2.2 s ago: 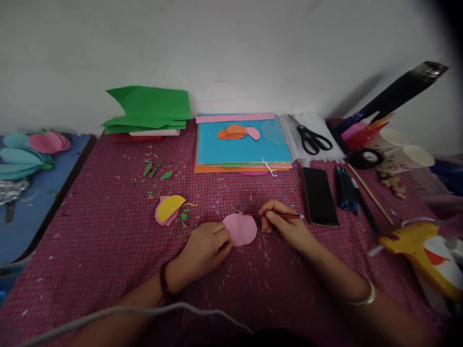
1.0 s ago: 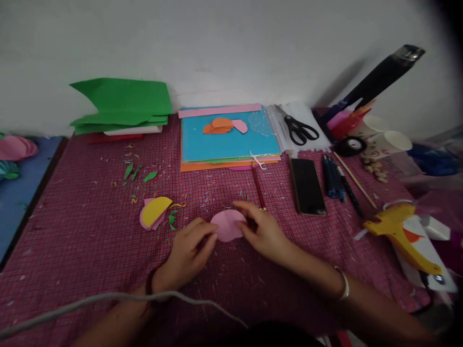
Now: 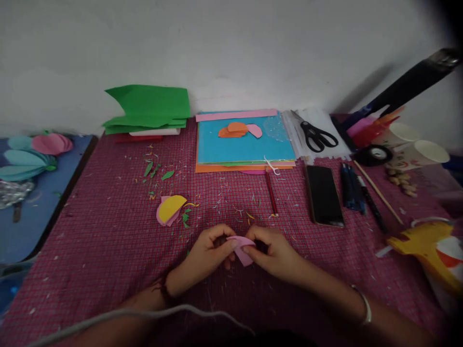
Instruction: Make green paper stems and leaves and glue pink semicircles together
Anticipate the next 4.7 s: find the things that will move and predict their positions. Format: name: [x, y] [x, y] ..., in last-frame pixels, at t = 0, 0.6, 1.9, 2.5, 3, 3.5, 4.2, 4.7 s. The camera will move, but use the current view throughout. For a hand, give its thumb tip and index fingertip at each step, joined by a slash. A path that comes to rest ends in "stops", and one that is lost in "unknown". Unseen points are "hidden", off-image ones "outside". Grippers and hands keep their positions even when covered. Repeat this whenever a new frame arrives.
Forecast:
folded pink paper semicircle: [242, 248] [240, 243] [245, 232] [244, 236] [240, 244] [229, 230] [242, 238] [240, 242]
left hand: [241, 242]/[236, 247] [247, 256]/[251, 255] [231, 240]/[226, 268] [210, 211]/[204, 246] [239, 250]/[230, 249] [231, 244]/[237, 241] [237, 257]/[246, 259] [195, 222]/[201, 208]
right hand: [246, 248]/[252, 254] [251, 245]/[246, 251] [254, 232]/[251, 238] [251, 234]/[245, 237] [252, 244]/[245, 244] [253, 236]/[244, 237] [257, 241]/[248, 246] [253, 253]/[249, 256]

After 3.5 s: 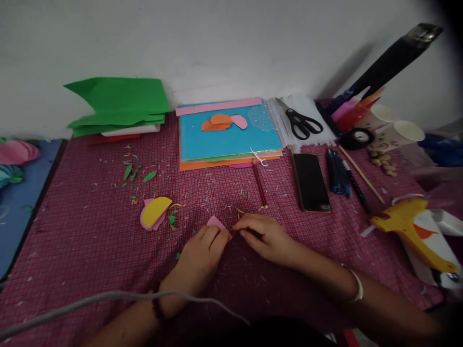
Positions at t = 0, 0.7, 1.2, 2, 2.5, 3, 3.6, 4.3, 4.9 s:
folded pink paper semicircle: [218, 227] [232, 233] [230, 237] stops
yellow paper semicircle: [156, 210] [156, 210] hidden hidden [128, 251] [127, 246] stops
stack of pink paper semicircles: [153, 225] [153, 225] hidden hidden [138, 250] stops
bunch of green paper scraps: [172, 220] [172, 220] [172, 220] [172, 220] [172, 220] [172, 220] [171, 217] [153, 202] [238, 214]
left hand: [221, 240]/[228, 237] [228, 253]/[237, 253] [180, 224]/[186, 208] unknown
right hand: [243, 231]/[233, 232] [246, 235]/[238, 241] [244, 247]/[240, 251] [240, 247]/[236, 249] [242, 247]/[239, 246] [243, 248]/[235, 245] [244, 248]/[236, 247] [243, 247]/[233, 244] [238, 256]/[228, 241]

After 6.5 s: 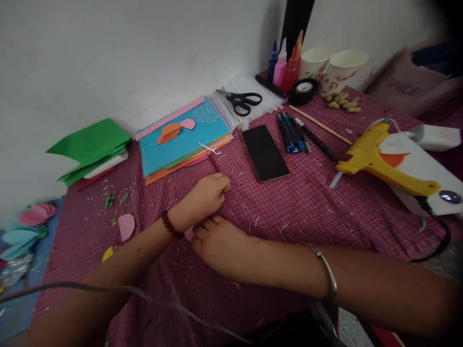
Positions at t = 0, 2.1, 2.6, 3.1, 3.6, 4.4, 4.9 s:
white floss pick: [210, 148] [210, 148] [210, 148] [210, 148] [210, 148] [206, 148] [252, 120]
right hand: [197, 248]/[197, 243] [207, 246]/[205, 234] [206, 246]/[206, 232] [199, 243]/[200, 241] [230, 211]/[226, 217] [209, 148]/[213, 149] [252, 123]/[254, 127]

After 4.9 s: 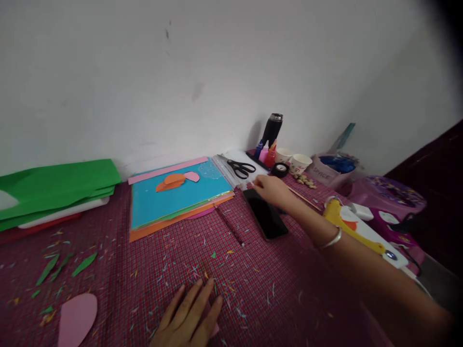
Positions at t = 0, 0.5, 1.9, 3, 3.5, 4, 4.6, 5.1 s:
red pencil: [229, 225] [229, 225] [241, 241] [231, 313] [241, 298] [237, 297] [229, 311] [229, 316]
folded pink paper semicircle: [214, 329] [214, 329] [201, 312] [204, 310] [211, 300] [206, 309] [206, 310] [203, 319]
white floss pick: [252, 183] [263, 198] hidden [301, 246] stops
left hand: [205, 319]/[222, 299] [214, 340]/[221, 299] outside/[205, 325] outside/[202, 315] outside/[214, 336] outside/[214, 340] outside/[215, 343] outside/[206, 344]
right hand: [255, 186]/[255, 189] [266, 204]/[265, 204] [234, 233]/[226, 236] [217, 344]/[218, 317] [228, 295]/[224, 291] [229, 298]/[220, 302] [224, 317]/[216, 325] [227, 323]/[213, 336]

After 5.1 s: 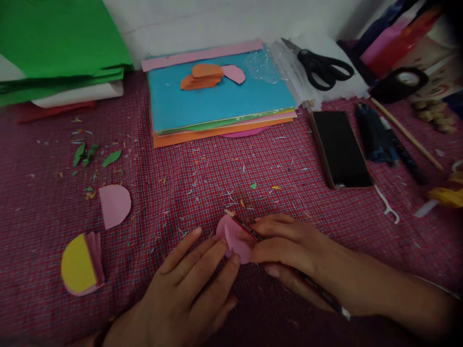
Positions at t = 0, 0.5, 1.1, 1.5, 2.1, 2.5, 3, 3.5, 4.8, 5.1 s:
red pencil: [289, 267] [288, 266] [261, 193] stops
folded pink paper semicircle: [115, 205] [115, 205] [115, 205] [115, 205] [120, 205] [123, 200] [228, 252] [245, 243] [230, 244] [230, 246]
yellow paper semicircle: [78, 264] [78, 264] [78, 264] [78, 264] [78, 264] [78, 264] [78, 264] [78, 264] [71, 275] [65, 280]
left hand: [230, 287]/[239, 264] [222, 266]/[231, 258] [220, 269]/[234, 257] outside/[174, 342] [122, 227]/[123, 179] [117, 212]/[126, 208] [231, 247]/[217, 245] [40, 268]/[39, 237] [101, 283]/[76, 225] [97, 286]/[70, 226]
right hand: [271, 260]/[251, 265] [262, 255]/[243, 248] [259, 257]/[235, 257] [260, 248]/[230, 255] [257, 247]/[232, 252] [256, 249]/[235, 256] [263, 243]/[248, 226] [252, 222]/[247, 218] [239, 263]/[211, 232] [238, 265]/[208, 234]

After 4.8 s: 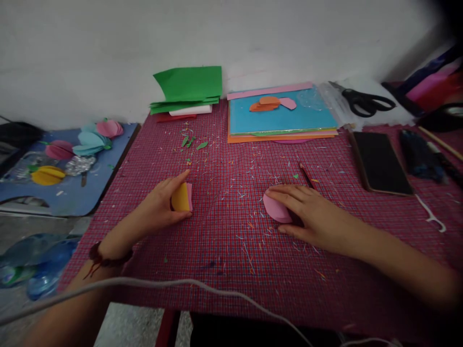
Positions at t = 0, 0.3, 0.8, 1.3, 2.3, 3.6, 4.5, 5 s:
yellow paper semicircle: [181, 198] [179, 198] [179, 189] [233, 209] [267, 226] [291, 225] stops
stack of pink paper semicircles: [190, 198] [189, 197] [184, 196] [235, 211] [282, 210] [297, 197] [319, 187] [309, 191]
left hand: [190, 210]/[191, 171] [189, 210]/[188, 170] [182, 200]/[170, 153] [230, 228]/[220, 171] [250, 216]/[244, 218] [288, 196]/[290, 182] [283, 194]/[281, 188] [284, 206]/[317, 181]
right hand: [280, 223]/[264, 195] [280, 222]/[262, 194] [267, 209]/[253, 191] [237, 204]/[219, 201] [286, 210]/[280, 227] [313, 197]/[294, 208] [333, 177]/[311, 207] [328, 191]/[314, 213]

